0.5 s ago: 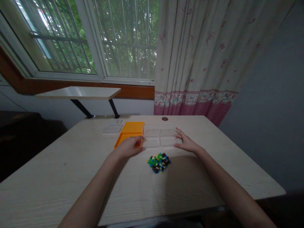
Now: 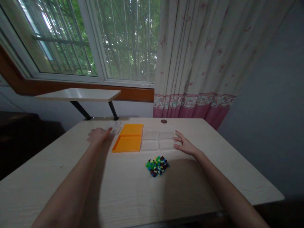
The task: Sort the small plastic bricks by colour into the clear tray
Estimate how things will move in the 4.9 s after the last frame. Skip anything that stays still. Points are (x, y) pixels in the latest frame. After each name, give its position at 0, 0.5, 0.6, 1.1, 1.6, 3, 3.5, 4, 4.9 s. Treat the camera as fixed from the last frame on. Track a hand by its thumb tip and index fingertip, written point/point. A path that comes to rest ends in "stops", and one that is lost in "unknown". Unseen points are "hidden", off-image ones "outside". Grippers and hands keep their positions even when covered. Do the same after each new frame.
clear hinged box: (112, 132) (113, 122) (113, 120) (159, 147) (156, 148) (157, 149) (157, 144) (155, 142) (182, 130)
right hand: (174, 146)/(176, 131) (177, 137)/(178, 128) (180, 134)/(180, 127) (160, 157)/(160, 141) (159, 163)/(159, 143) (163, 158)/(158, 143) (170, 145)/(166, 140) (172, 140)/(170, 133) (187, 140)/(191, 121)

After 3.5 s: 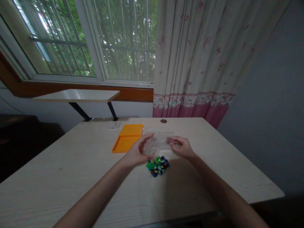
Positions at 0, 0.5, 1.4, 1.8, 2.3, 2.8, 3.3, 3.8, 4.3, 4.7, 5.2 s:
clear hinged box: (167, 140) (167, 140) (167, 140) (167, 140) (167, 140) (167, 140) (161, 141) stops
clear hinged box: (157, 144) (156, 142) (181, 130) (183, 138) (182, 140) (181, 140) (177, 141) stops
small clear box with white label: (114, 125) (114, 125) (114, 125) (114, 125) (114, 125) (114, 125) (114, 125) (114, 125) (114, 125) (113, 126) (105, 131)
left hand: (154, 158)/(154, 136) (149, 149)/(147, 134) (144, 150)/(145, 141) (140, 151)/(142, 148) (141, 150)/(141, 151) (141, 151)/(141, 151) (137, 151)/(136, 152) (136, 151)/(134, 153) (126, 136)/(127, 136) (113, 129)/(113, 123) (107, 134)/(103, 132)
right hand: (170, 144)/(167, 139) (173, 139)/(170, 133) (187, 140)/(191, 121) (192, 145)/(192, 129) (191, 147)/(190, 130) (191, 147)/(189, 130) (187, 148)/(185, 131) stops

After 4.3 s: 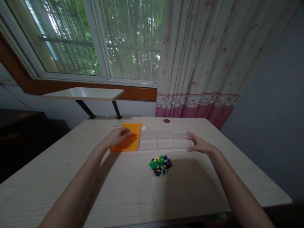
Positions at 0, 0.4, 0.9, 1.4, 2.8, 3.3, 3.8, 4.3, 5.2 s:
small clear box with white label: (118, 124) (117, 124) (109, 128) (123, 123) (168, 145) (163, 142) (164, 143) (178, 136) (195, 140)
left hand: (130, 134)/(131, 134) (117, 127)/(116, 121) (111, 132)/(107, 129) (129, 126)/(127, 120) (162, 156)/(165, 140) (159, 151)/(157, 137) (161, 152)/(156, 140) (156, 150)/(157, 141) (149, 157)/(151, 159)
right hand: (189, 150)/(188, 132) (189, 149)/(188, 132) (188, 148)/(189, 131) (188, 134)/(188, 126) (177, 144)/(175, 139) (172, 145)/(174, 134) (169, 152)/(173, 130) (183, 142)/(184, 122) (201, 148)/(198, 136)

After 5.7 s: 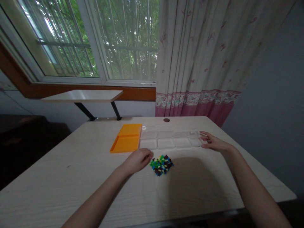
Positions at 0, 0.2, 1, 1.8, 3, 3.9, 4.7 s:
small cream brick: hidden hidden hidden hidden hidden (164, 155) (156, 148)
left hand: (150, 157)/(152, 160) (150, 157)/(152, 159) (154, 160)/(157, 160) (156, 160)/(156, 162) (156, 159)/(158, 160) (162, 157)/(163, 155) (153, 150)/(154, 148)
right hand: (202, 145)/(200, 133) (203, 134)/(202, 128) (170, 159)/(165, 157) (170, 159)/(165, 158) (169, 159)/(165, 158) (166, 157)/(165, 156) (170, 156)/(167, 156)

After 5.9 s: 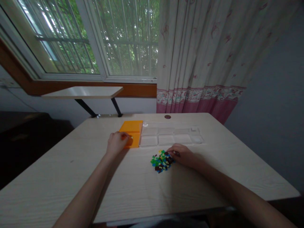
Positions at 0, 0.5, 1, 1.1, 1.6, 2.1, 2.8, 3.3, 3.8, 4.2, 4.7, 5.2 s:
small brown brick: hidden hidden hidden hidden hidden hidden hidden hidden (161, 138) (155, 139) (148, 140) (148, 139)
left hand: (128, 136)/(128, 136) (153, 151)/(155, 152) (155, 154)/(163, 150) (155, 154)/(163, 152) (156, 155)/(163, 151) (156, 154)/(163, 152) (159, 155)/(163, 155) (163, 156)/(165, 155) (159, 141)/(161, 140) (153, 141)/(155, 139) (146, 140)/(147, 140) (161, 152)/(161, 150)
right hand: (171, 154)/(168, 153) (170, 152)/(166, 151) (167, 153)/(162, 152) (168, 153)/(163, 152) (169, 155)/(166, 154) (169, 155)/(166, 154) (168, 153)/(167, 154) (168, 152)/(168, 155) (172, 151)/(168, 153) (173, 155)/(170, 155) (173, 155)/(170, 155) (167, 148)/(165, 148)

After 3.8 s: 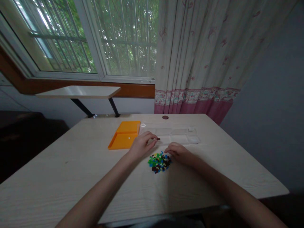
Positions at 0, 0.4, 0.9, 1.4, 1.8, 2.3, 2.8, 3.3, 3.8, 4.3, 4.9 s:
small brown brick: (158, 139) (152, 139) (145, 141) stops
small blue brick: hidden hidden hidden (161, 148) (159, 151) (160, 149) (169, 138) (169, 138) (168, 140) stops
small green brick: hidden hidden hidden hidden hidden hidden hidden hidden (151, 159) (156, 148) (158, 151)
left hand: (156, 142)/(158, 141) (150, 142)/(152, 140) (143, 141)/(144, 141) (158, 153)/(158, 150) (158, 153)/(158, 151) (157, 152)/(158, 149) (149, 165)/(153, 164) (149, 164)/(153, 163) (149, 163)/(151, 162) (155, 149)/(155, 149) (157, 151)/(156, 151)
right hand: (168, 152)/(165, 154) (170, 156)/(167, 156) (170, 156)/(167, 155) (164, 149)/(162, 148) (162, 152)/(160, 151) (162, 151)/(160, 149) (171, 140)/(169, 138) (171, 140)/(169, 138) (170, 139)/(169, 137) (160, 152)/(159, 148) (160, 151)/(160, 149)

